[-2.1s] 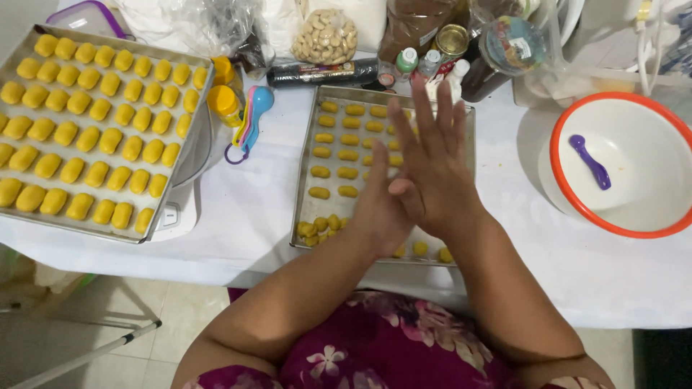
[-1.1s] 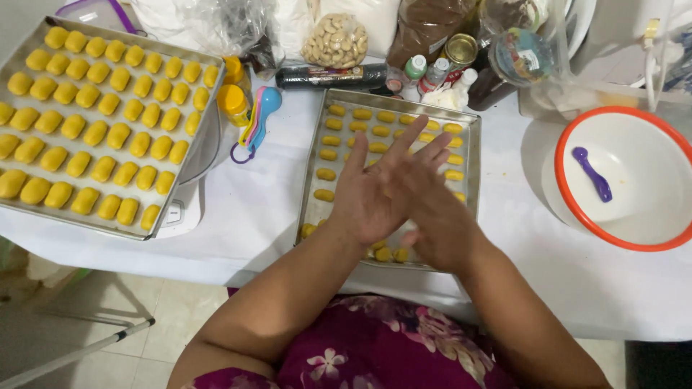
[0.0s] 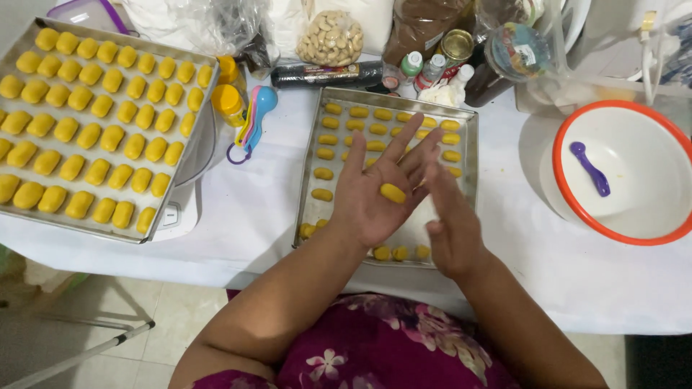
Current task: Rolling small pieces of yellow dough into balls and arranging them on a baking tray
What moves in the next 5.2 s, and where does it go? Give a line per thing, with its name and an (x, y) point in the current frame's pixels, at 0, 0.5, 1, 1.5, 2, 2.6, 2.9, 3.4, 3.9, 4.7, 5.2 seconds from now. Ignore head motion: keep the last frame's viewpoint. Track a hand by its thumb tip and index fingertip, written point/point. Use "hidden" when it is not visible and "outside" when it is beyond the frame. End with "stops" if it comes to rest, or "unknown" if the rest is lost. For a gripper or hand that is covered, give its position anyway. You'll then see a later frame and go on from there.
yellow dough piece: (393, 193) (397, 199) (428, 206) stops
left hand: (360, 127)/(422, 116) (331, 134)/(371, 106) (258, 114)/(305, 73) (269, 115)/(316, 80) (386, 145)/(435, 132) (395, 159)/(414, 130) (368, 138)/(429, 119) (374, 144)/(400, 111) (347, 173)/(384, 132) (350, 132)/(410, 119) (350, 129)/(413, 118)
right hand: (427, 226)/(421, 175) (396, 206)/(397, 183) (428, 210)/(425, 199) (464, 250)/(455, 237) (408, 213)/(407, 198) (354, 257)/(327, 188) (359, 257)/(338, 177) (381, 190)/(375, 114) (366, 222)/(353, 144) (391, 234)/(367, 176) (387, 246)/(375, 196)

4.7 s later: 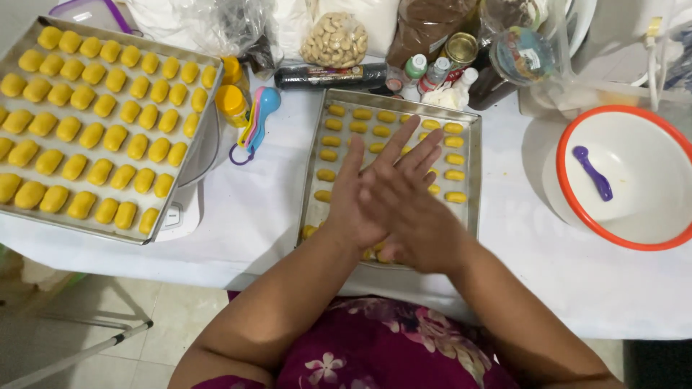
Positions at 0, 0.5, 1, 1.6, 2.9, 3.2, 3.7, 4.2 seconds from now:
yellow dough piece: hidden hidden (390, 201) (465, 207) hidden (458, 215) stops
left hand: (355, 135)/(415, 122) (356, 132)/(419, 121) (353, 132)/(420, 115) (281, 126)/(322, 88) (367, 145)/(416, 134) (372, 165)/(434, 155) (357, 148)/(421, 131) (378, 154)/(412, 121)
right hand: (395, 238)/(371, 179) (392, 250)/(380, 200) (449, 202)/(440, 162) (469, 208)/(464, 197) (389, 221)/(378, 207) (359, 227)/(347, 168) (371, 241)/(359, 161) (357, 262)/(322, 187)

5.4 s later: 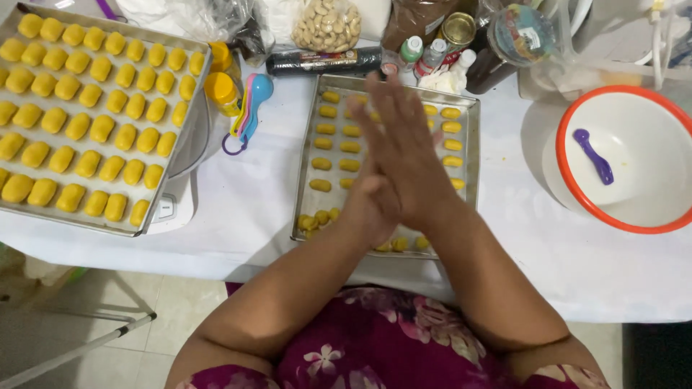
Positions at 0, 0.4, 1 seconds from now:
left hand: (338, 156)/(381, 113) (362, 129)/(397, 98) (337, 120)/(405, 104)
right hand: (367, 201)/(348, 122) (365, 185)/(355, 105) (383, 227)/(373, 175)

